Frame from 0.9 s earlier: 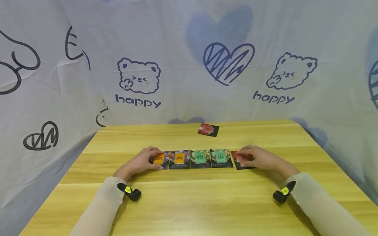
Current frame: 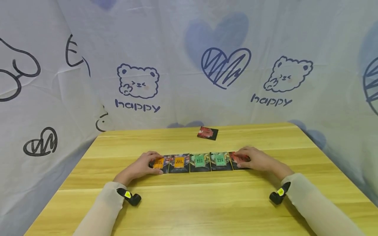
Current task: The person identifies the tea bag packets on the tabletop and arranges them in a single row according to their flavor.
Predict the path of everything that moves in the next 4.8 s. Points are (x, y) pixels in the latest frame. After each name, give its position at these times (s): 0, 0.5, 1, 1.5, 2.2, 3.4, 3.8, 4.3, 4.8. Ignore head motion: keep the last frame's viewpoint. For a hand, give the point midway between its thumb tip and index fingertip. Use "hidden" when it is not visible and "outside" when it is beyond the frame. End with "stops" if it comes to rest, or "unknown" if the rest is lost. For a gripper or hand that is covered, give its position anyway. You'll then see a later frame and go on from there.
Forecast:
red and black tea bag packet: (207, 133) (207, 133) (207, 133) (207, 133) (207, 133) (207, 135) (209, 138) (214, 140) (223, 140)
right hand: (231, 157) (231, 158) (228, 152) (215, 144) (207, 137) (203, 135) (204, 137) (208, 139) (217, 139)

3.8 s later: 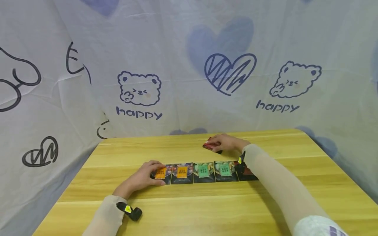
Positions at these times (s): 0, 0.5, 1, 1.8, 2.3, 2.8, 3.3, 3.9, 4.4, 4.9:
red and black tea bag packet: (213, 145) (218, 147) (228, 148) (242, 149) (250, 151) (259, 153) (265, 156) (269, 163) (270, 169) (269, 169)
right hand: (207, 144) (212, 146) (221, 146) (233, 147) (240, 148) (249, 151) (253, 153) (256, 160) (256, 164) (257, 164)

